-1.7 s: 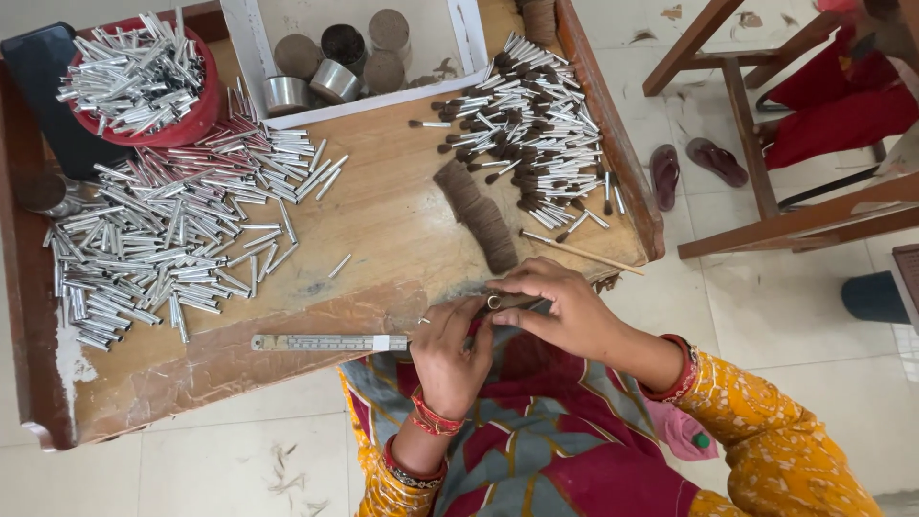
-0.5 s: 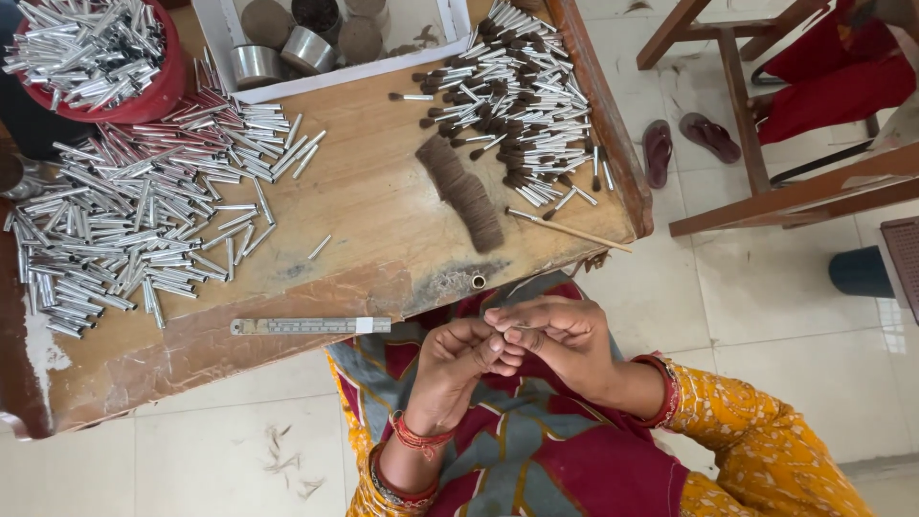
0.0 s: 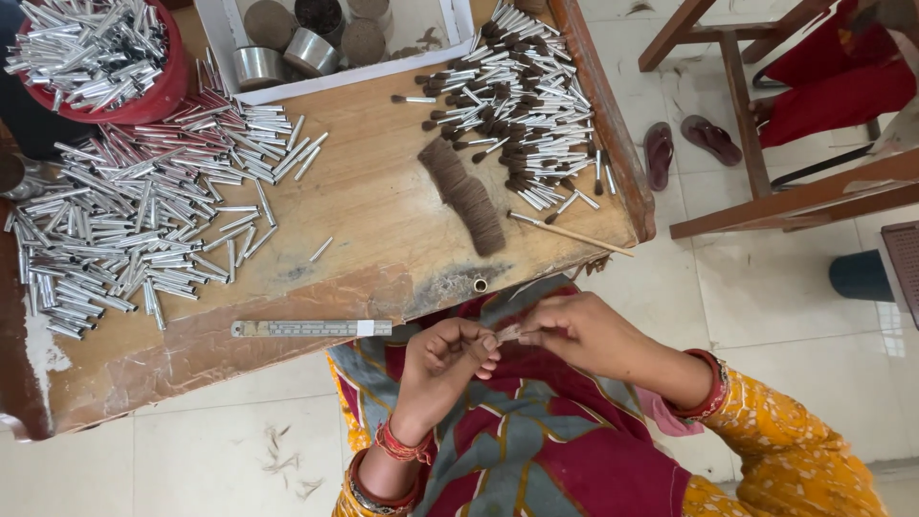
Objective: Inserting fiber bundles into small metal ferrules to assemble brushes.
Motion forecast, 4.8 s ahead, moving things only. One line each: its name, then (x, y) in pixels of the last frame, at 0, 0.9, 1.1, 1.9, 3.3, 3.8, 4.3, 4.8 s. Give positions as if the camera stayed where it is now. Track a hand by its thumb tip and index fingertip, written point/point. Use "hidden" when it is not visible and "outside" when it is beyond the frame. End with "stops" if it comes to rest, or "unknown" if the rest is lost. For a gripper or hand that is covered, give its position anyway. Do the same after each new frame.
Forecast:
silver metal ferrule: (322, 248) (322, 248) (327, 253) (494, 347) (481, 340) (486, 343) (483, 339) (449, 308)
tuft of brown fibers: (508, 333) (510, 333) (507, 334) (504, 351) (502, 343) (500, 345) (491, 342) hidden
left hand: (487, 342)/(493, 340) (357, 273)/(356, 269) (324, 258)/(315, 252) (478, 339)/(476, 338) (474, 344)/(464, 330) (477, 344)/(473, 334) (475, 342)/(470, 335) (450, 313)/(444, 304)
right hand: (530, 336)/(515, 320) (526, 337)/(507, 326) (527, 337)/(505, 326) (523, 351)/(510, 339) (510, 363)/(499, 325) (509, 358)/(499, 333) (498, 364)/(491, 326) (564, 247)/(566, 222)

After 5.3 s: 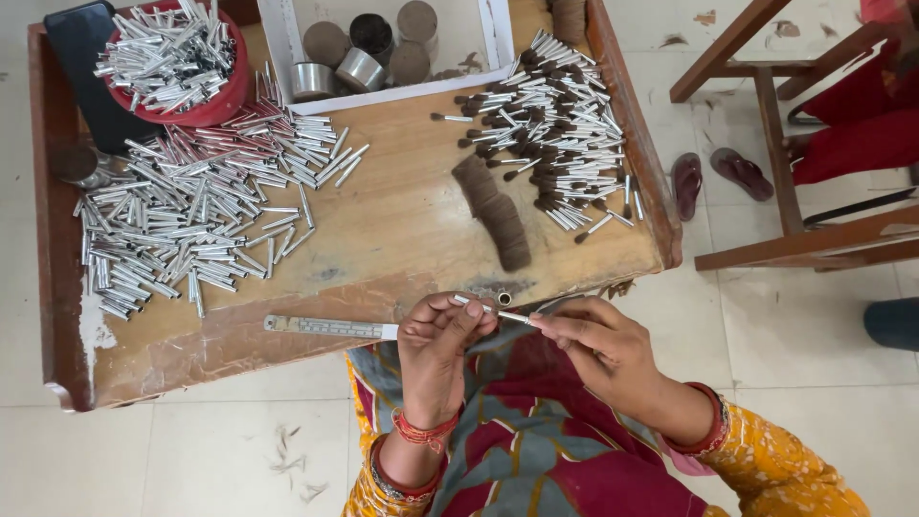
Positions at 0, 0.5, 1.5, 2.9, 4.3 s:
silver metal ferrule: (471, 303) (486, 309) (511, 320) (438, 330) hidden
tuft of brown fibers: hidden hidden (505, 318) (420, 332) hidden
thin wooden stick with metal tip: (560, 330) (556, 331) (589, 248) stops
left hand: (469, 307)/(468, 300) (485, 317)/(475, 309) (518, 340)/(513, 325) (388, 345)/(371, 325) (496, 225)/(466, 165)
right hand: (564, 338)/(539, 319) (563, 339)/(536, 319) (521, 321)/(520, 311) (451, 345)/(432, 329) (591, 252)/(569, 234)

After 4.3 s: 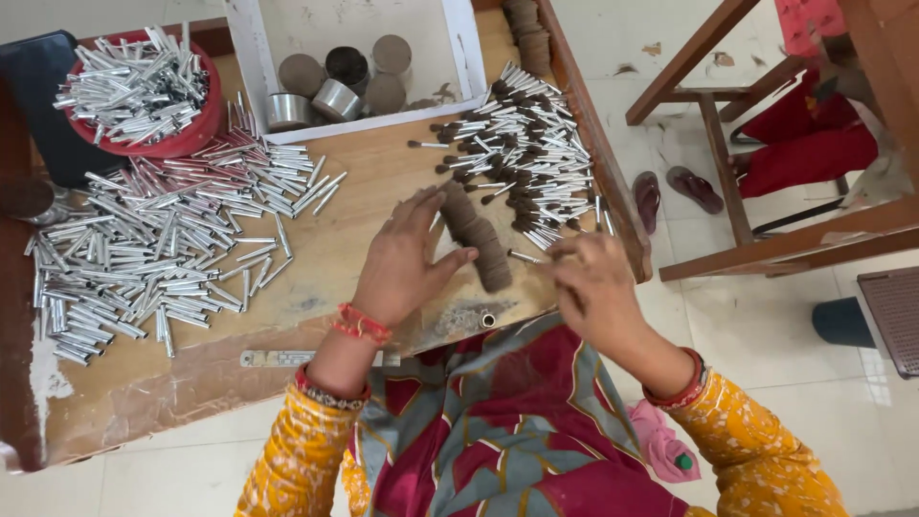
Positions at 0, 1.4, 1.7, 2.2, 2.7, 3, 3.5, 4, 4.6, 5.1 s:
tuft of brown fibers: hidden (501, 322) (501, 315) (482, 336) (508, 364) (511, 379) (512, 329) (503, 326) stops
left hand: (472, 253)/(440, 194) (494, 286)/(477, 204) (483, 274)/(453, 212) (466, 348)/(460, 334) (500, 372)/(500, 369) (500, 379)/(504, 377) (483, 345)/(461, 313) (479, 337)/(480, 319) (478, 348)/(463, 316) (478, 349)/(471, 308)
right hand: (567, 275)/(545, 258) (527, 327)/(514, 319) (517, 324)/(512, 311) (522, 347)/(510, 329) (517, 379)/(513, 362) (518, 387)/(511, 370) (517, 335)/(514, 326) (507, 327)/(499, 319) (501, 356)/(488, 322) (501, 343)/(493, 319)

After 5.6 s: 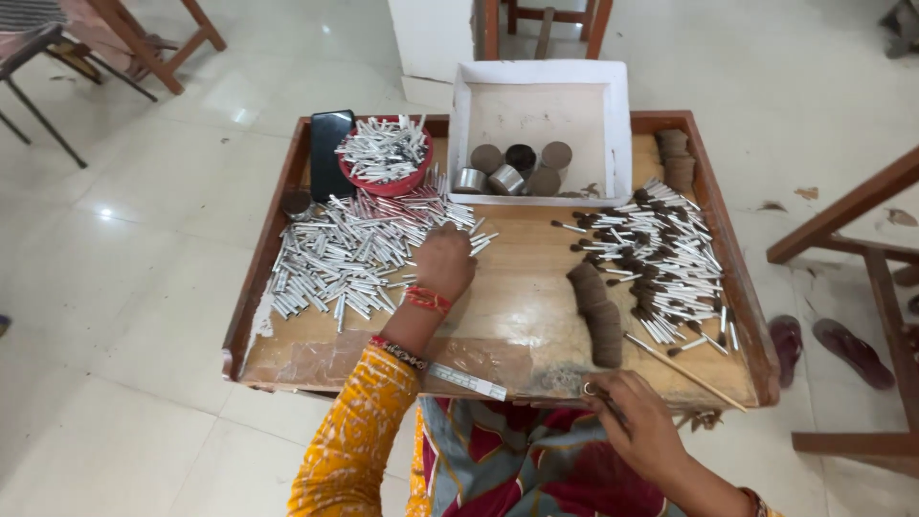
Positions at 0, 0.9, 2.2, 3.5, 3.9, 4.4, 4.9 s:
tuft of brown fibers: (593, 386) (592, 381) (582, 383) (602, 384) (596, 429) (585, 430) (586, 444)
left hand: (472, 257)/(465, 248) (439, 298)/(441, 290) (588, 394)/(570, 370) (578, 404)/(567, 382) (568, 427)/(584, 435) (562, 433)/(567, 434) (567, 441)/(566, 439)
right hand: (595, 400)/(594, 381) (583, 394)/(584, 373) (596, 406)/(583, 372) (605, 393)/(599, 383) (601, 436)/(593, 424) (614, 436)/(604, 423) (583, 459)/(576, 425)

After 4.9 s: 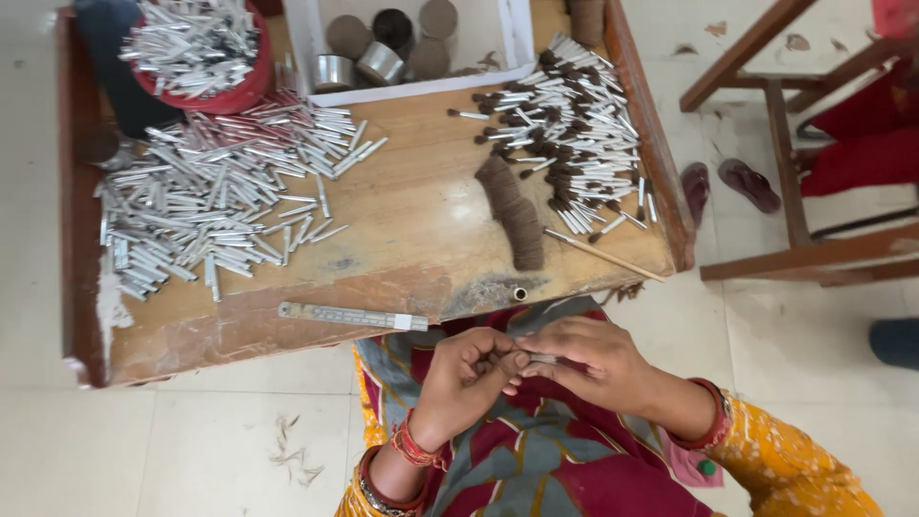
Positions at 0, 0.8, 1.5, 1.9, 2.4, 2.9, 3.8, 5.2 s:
tuft of brown fibers: (537, 356) (550, 339) (551, 336) (532, 328) (522, 359) (522, 362) (527, 358) (521, 353)
silver metal ferrule: hidden hidden hidden (452, 273) (514, 354) (514, 361) (512, 354) (509, 349)
left hand: (519, 356)/(518, 354) (292, 231)/(291, 226) (298, 179)/(294, 180) (453, 293)/(454, 268) (498, 344)/(496, 342) (501, 350)/(501, 346) (497, 353)/(491, 346) (514, 358)/(508, 345)
right hand: (536, 371)/(524, 342) (563, 349)/(550, 335) (566, 341)/(553, 325) (544, 329)/(537, 317) (539, 363)/(530, 348) (535, 366)/(528, 353) (525, 371)/(515, 345) (527, 364)/(526, 342)

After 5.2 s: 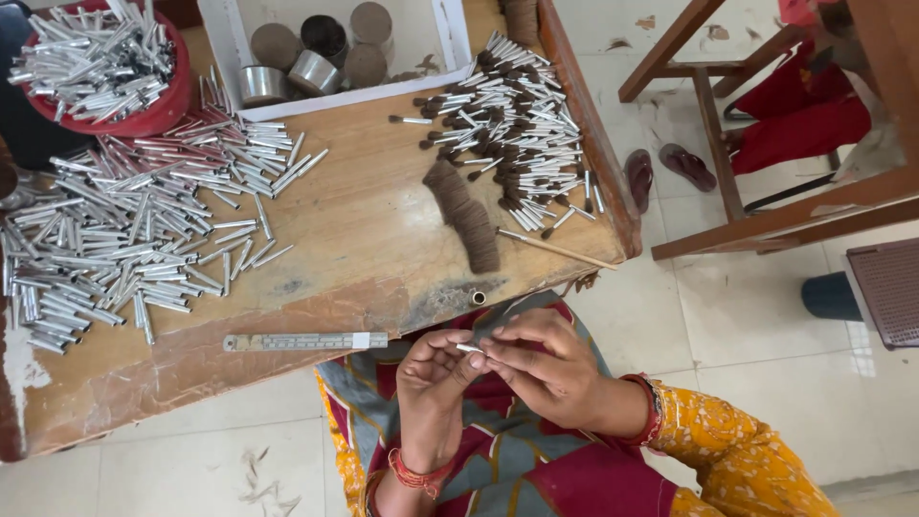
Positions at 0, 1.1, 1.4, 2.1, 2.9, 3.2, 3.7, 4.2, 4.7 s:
thin wooden stick with metal tip: (557, 248) (532, 338) (531, 338) (560, 256) stops
tuft of brown fibers: (482, 352) hidden hidden (475, 322) (484, 327) (466, 345) (398, 346) (390, 336) (399, 338)
silver metal ferrule: (470, 349) (455, 320) (463, 322) (479, 324) (483, 332) (469, 343) (416, 345) (406, 337) (410, 348)
left hand: (476, 357)/(468, 345) (452, 325)/(445, 316) (461, 332)/(452, 320) (482, 341)/(475, 327) (486, 343)/(478, 332) (466, 365)/(458, 349) (374, 360)/(355, 348) (364, 354)/(350, 335) (383, 356)/(359, 342)
right hand: (489, 363)/(486, 342) (530, 346)/(500, 329) (530, 342)/(501, 326) (489, 328)/(480, 313) (487, 326)/(487, 321) (476, 349)/(480, 344) (432, 353)/(416, 339) (422, 347)/(406, 337) (423, 355)/(410, 340)

